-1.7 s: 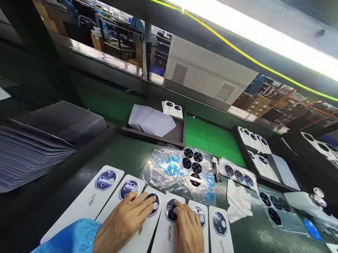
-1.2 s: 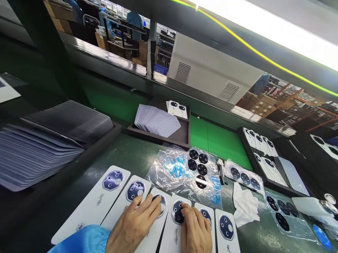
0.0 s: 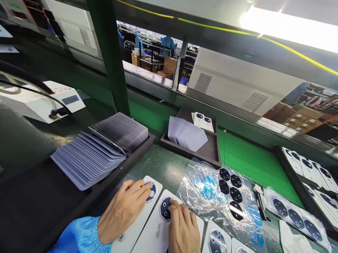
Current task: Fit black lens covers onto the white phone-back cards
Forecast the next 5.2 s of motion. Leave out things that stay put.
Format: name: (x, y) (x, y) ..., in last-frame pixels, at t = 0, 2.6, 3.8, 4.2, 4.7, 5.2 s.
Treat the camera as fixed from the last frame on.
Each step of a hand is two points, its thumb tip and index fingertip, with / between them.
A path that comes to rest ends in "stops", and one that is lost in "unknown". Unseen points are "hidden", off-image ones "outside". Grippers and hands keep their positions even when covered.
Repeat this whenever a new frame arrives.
left hand: (144, 190)/(152, 194) (144, 195)/(147, 192) (132, 232)/(147, 213) (125, 232)/(146, 214) (147, 190)/(154, 186) (149, 191)/(156, 190)
right hand: (181, 219)/(167, 206) (161, 232)/(154, 229) (159, 183)/(154, 184) (159, 192)/(154, 196) (142, 236)/(132, 232) (141, 244)/(133, 235)

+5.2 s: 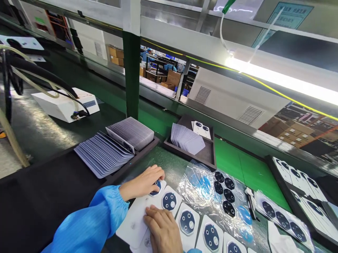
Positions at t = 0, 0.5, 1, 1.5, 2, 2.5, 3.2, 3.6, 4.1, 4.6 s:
left hand: (153, 185)/(160, 184) (154, 185)/(159, 183) (158, 178)/(160, 185) (157, 182)/(157, 189) (152, 177)/(149, 185) (154, 159)/(155, 165) (169, 195)/(178, 195) (172, 192)/(178, 195) (170, 192)/(173, 201) (170, 192)/(176, 198)
right hand: (147, 224)/(140, 218) (148, 223)/(140, 217) (148, 222)/(140, 216) (150, 216)/(143, 214) (150, 214)/(142, 209) (145, 215)/(142, 209) (164, 237)/(155, 227) (164, 235)/(154, 223) (164, 230)/(155, 219) (165, 234)/(154, 219)

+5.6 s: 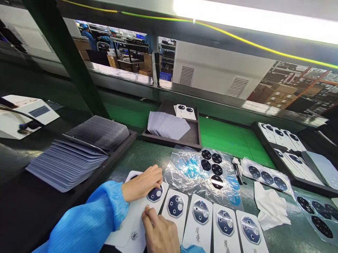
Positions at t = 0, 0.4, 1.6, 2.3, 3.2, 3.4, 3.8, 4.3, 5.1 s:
left hand: (159, 182)/(154, 188) (157, 182)/(157, 190) (154, 185)/(154, 195) (152, 159)/(151, 166) (173, 197)/(181, 197) (174, 194)/(181, 197) (171, 199)/(182, 202) (165, 201)/(179, 202) (168, 187)/(168, 198)
right hand: (148, 225)/(142, 212) (148, 225)/(142, 213) (152, 216)/(143, 219) (149, 217)/(142, 214) unknown

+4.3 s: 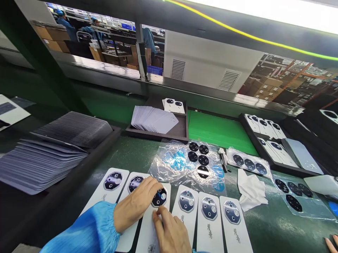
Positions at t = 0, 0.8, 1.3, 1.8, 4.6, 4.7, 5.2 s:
blue protective film: hidden (150, 194) (179, 237) hidden hidden outside outside
left hand: (149, 194)/(164, 193) (152, 180)/(152, 190) (171, 216)/(172, 224) (184, 190)/(189, 192) (204, 203)/(210, 213) (205, 200)/(210, 208) (206, 195)/(209, 200)
right hand: (158, 221)/(153, 212) (159, 219)/(153, 210) (178, 239)/(173, 213) (191, 240)/(185, 235) unknown

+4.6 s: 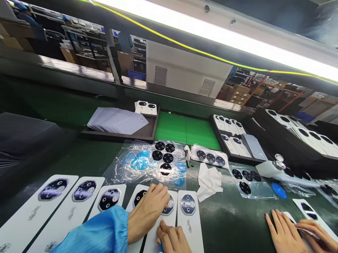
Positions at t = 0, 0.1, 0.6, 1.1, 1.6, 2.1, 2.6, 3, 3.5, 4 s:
blue protective film: hidden (161, 250) (161, 249) (162, 251) (164, 252) (164, 252) (163, 252) (181, 249) (202, 246) (197, 247)
left hand: (162, 198)/(165, 207) (162, 195)/(165, 202) (165, 190)/(166, 194) (161, 194)/(164, 203) (151, 196)/(155, 201) (166, 197)/(167, 194) (163, 198)/(164, 205) (151, 223)/(144, 230) (185, 195)/(188, 195) (186, 193)/(187, 196)

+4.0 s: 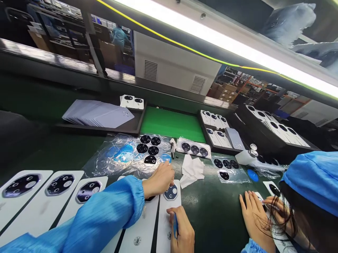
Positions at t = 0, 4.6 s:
left hand: (170, 181)/(170, 184) (62, 239)/(83, 214)
right hand: (196, 210)/(186, 208) (151, 158)/(153, 153)

